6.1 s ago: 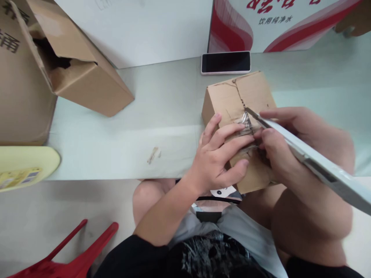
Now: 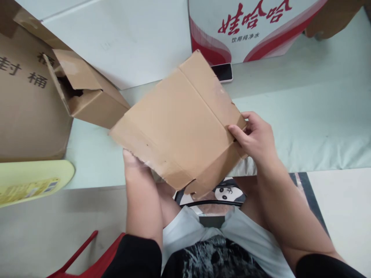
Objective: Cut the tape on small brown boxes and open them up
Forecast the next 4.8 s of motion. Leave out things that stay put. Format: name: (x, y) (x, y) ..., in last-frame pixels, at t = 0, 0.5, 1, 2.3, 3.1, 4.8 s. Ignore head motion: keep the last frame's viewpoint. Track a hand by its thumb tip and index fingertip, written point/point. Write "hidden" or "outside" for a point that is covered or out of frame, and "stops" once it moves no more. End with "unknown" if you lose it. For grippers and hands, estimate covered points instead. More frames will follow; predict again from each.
small brown cardboard box: (180, 125) (172, 108) (193, 113) (244, 69) hidden outside
right hand: (226, 127)/(232, 123) (241, 117)/(244, 109) (267, 108)/(260, 103) (279, 119)/(275, 108) outside (359, 15)/(358, 18)

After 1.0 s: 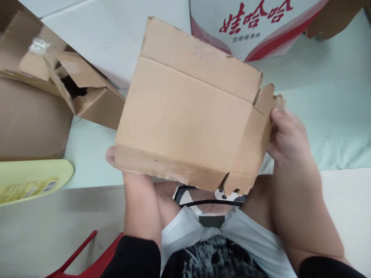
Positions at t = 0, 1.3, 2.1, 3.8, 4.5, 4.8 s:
small brown cardboard box: (194, 112) (245, 68) hidden outside hidden hidden
right hand: (267, 108)/(261, 103) (280, 118)/(276, 108) outside (358, 16)/(358, 19) unknown

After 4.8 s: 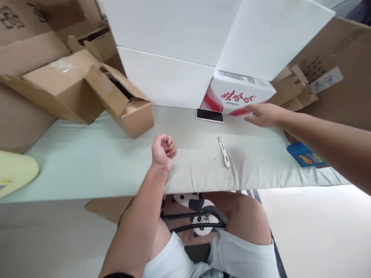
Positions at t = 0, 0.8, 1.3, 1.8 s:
narrow open brown cardboard box: (123, 102) (115, 104) (191, 145) (231, 133)
left hand: (165, 134)/(164, 145) (125, 137)/(125, 149) (123, 126)/(135, 129) (190, 132)/(186, 127)

